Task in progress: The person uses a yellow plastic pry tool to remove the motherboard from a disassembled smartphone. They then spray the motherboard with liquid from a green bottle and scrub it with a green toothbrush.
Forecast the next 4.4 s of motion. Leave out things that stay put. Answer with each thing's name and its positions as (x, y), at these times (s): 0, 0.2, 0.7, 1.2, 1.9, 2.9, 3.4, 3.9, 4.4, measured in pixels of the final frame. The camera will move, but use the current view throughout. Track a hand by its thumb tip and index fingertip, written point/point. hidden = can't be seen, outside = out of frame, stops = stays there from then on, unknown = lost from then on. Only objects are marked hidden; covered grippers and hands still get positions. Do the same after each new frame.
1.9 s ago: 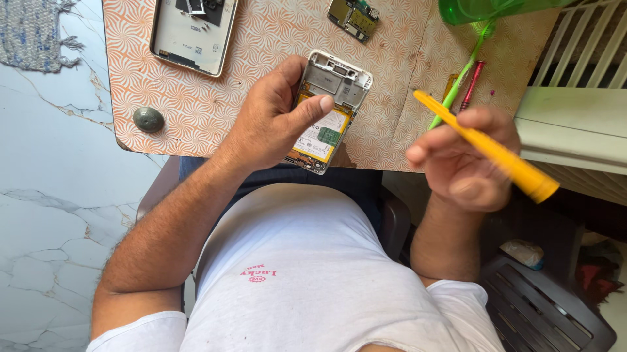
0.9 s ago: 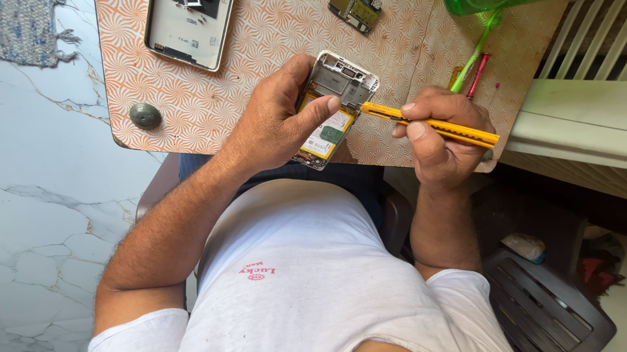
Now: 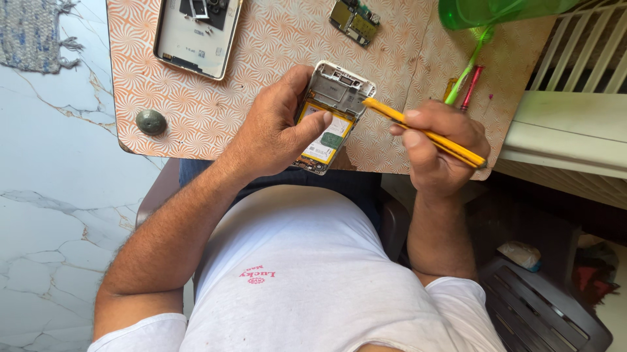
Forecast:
yellow utility knife: (424, 132) (434, 123) (389, 104) (389, 104) (389, 104) (389, 104) (389, 104) (388, 95) (477, 156)
opened phone body with battery: (331, 118) (328, 116) (311, 105) (324, 98) (294, 156) stops
phone motherboard: (354, 21) (354, 21) (354, 21) (359, 15) (362, 95) (367, 104) (354, 85) (343, 61) (326, 51)
left hand: (325, 117)/(326, 91) (323, 112)/(325, 79) (311, 103)/(293, 52) (324, 110)/(305, 67) (344, 90)/(344, 59) (330, 67)/(370, 101) (315, 51)/(372, 81) (295, 29)/(352, 48) (279, 24)/(346, 24)
right hand: (415, 131)/(417, 117) (415, 111)/(421, 110) (395, 65)/(380, 58) (356, 40)/outside (361, 86)/(370, 91) (382, 119)/(377, 72) (368, 92)/(368, 64) (381, 85)/(401, 40) (441, 156)/(437, 119)

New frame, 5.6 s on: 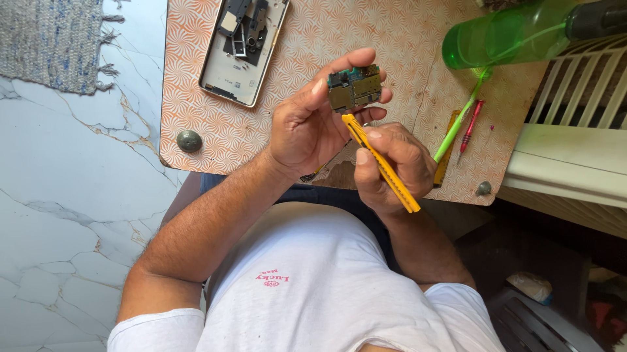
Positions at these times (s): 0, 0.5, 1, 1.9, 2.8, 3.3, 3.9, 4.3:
yellow utility knife: (381, 162) (434, 157) (425, 138) (442, 120) (434, 128) (460, 133) (409, 136) (417, 128)
phone motherboard: (354, 88) (354, 97) (362, 107) (364, 120) (364, 130) (364, 124) (342, 91) (337, 102)
left hand: (318, 81)/(364, 60) (315, 78)/(371, 60) (326, 81)/(381, 76) (326, 106)/(380, 82) (334, 111)/(381, 97) (333, 103)/(379, 91) (303, 85)/(351, 65) (310, 115)/(331, 64)
right hand: (365, 148)/(377, 134) (423, 159)/(440, 135) (370, 136)/(420, 118) (404, 130)/(434, 97) (395, 133)/(416, 103) (426, 128)/(445, 111) (402, 123)/(401, 118) (387, 132)/(403, 109)

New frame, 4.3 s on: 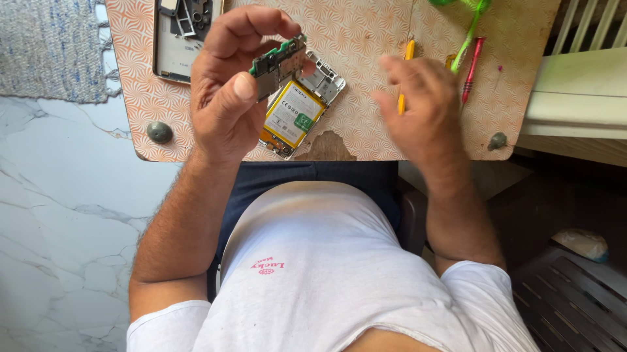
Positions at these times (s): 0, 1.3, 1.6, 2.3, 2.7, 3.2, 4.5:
phone motherboard: (278, 66) (311, 86) (340, 85) stops
green toothbrush: (465, 44) (465, 44) (465, 44) (465, 44) (465, 44) (456, 57) (553, 36)
green spray bottle: (451, 3) (451, 3) (451, 3) (451, 3) (451, 3) (451, 3) outside
left hand: (246, 86)/(270, 24) (325, 122)/(296, 44) (337, 123)/(349, 39) (348, 111)/(336, 48) (340, 80)/(313, 31) (343, 67)/(320, 37) outside
right hand: (372, 93)/(384, 64) (395, 77)/(416, 61) (400, 86)/(417, 73) (387, 111)/(401, 101) (489, 77)/(503, 64) (438, 60)/(463, 35) (513, 52)/(513, 14)

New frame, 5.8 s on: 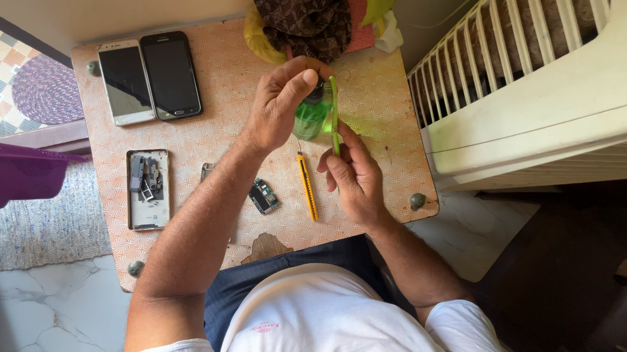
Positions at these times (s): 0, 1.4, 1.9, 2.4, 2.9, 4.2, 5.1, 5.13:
phone motherboard: (263, 197) (263, 197) (263, 197) (263, 197) (263, 197) (238, 185) (235, 179) (235, 179)
green toothbrush: (335, 129) (329, 135) (329, 135) (329, 135) (331, 168) (243, 164) (251, 209) (251, 208)
green spray bottle: (312, 113) (312, 114) (313, 114) (313, 115) (298, 117) stops
left hand: (310, 74)/(329, 78) (313, 73)/(329, 77) (315, 71)/(329, 75) (316, 71)/(330, 75) (203, 148)/(199, 149) (206, 182)/(240, 151) (181, 155)/(249, 152) (182, 155)/(249, 151)
right hand: (331, 159)/(336, 121) (323, 159)/(330, 121) (323, 156)/(330, 118) (323, 156)/(330, 119) (344, 188)/(334, 162) (238, 202)/(246, 154) (281, 220)/(265, 206) (282, 219)/(264, 206)

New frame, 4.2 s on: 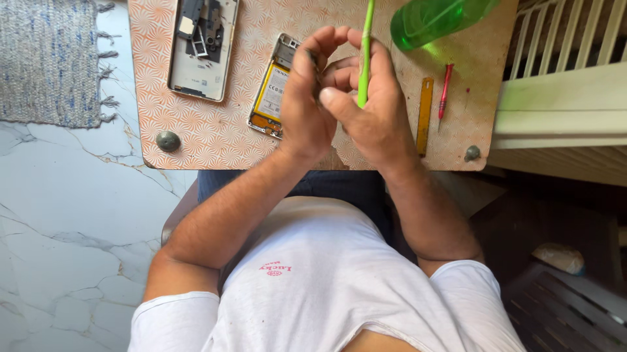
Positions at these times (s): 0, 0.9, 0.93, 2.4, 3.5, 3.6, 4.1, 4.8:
phone motherboard: (315, 76) (328, 66) (328, 66) (331, 65) (328, 73) (329, 73) (285, 38) (292, 47)
green toothbrush: (365, 47) (361, 105) (360, 105) (335, 117) (356, 101) (353, 103) (358, 98) (362, 107)
green spray bottle: (441, 20) (441, 20) (441, 20) (441, 20) (441, 20) (441, 20) (441, 20) outside
left hand: (296, 57)/(331, 33) (278, 5)/(372, 34) (279, 6)/(373, 32) (290, 3)/(358, 40) (266, 14)/(361, 51) (266, 14)/(360, 52) outside/(302, 3) outside/(305, 15)
right hand: (330, 95)/(349, 38) (372, 131)/(372, 108) (372, 130)/(370, 107) (349, 136)/(345, 115) (360, 127)/(357, 106) (362, 125)/(359, 103) (352, 123)/(362, 105) (445, 8)/outside

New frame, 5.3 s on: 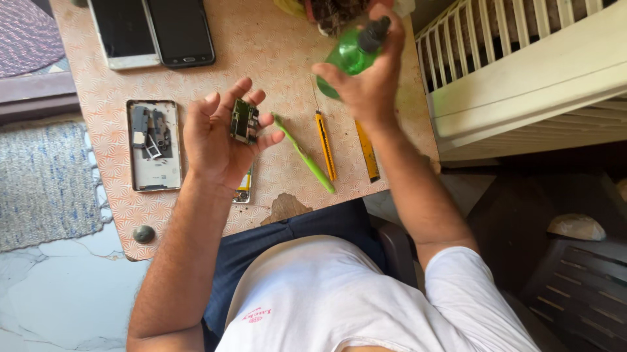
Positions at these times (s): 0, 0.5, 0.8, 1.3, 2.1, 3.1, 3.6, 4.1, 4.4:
phone motherboard: (245, 122) (242, 124) (258, 132) (266, 135) (270, 139) (272, 139) (263, 135) stops
green spray bottle: (351, 59) (355, 124) (343, 179) (307, 189) (301, 186) (307, 180) (318, 191) (330, 172) (332, 168)
left hand: (212, 94)/(250, 81) (197, 89)/(246, 97) (203, 90)/(275, 105) (212, 91)/(287, 100) (205, 99)/(289, 99) (207, 99)/(290, 97) (192, 98)/(278, 93) (188, 97)/(275, 93) (187, 97)/(274, 93)
right hand: (323, 66)/(378, 10) (365, 126)/(365, 32) (369, 170)/(330, 75) (308, 208)/(297, 154) (299, 195)/(285, 138) (302, 188)/(295, 135) (316, 203)/(309, 147) (321, 177)/(330, 123) (323, 172)/(331, 115)

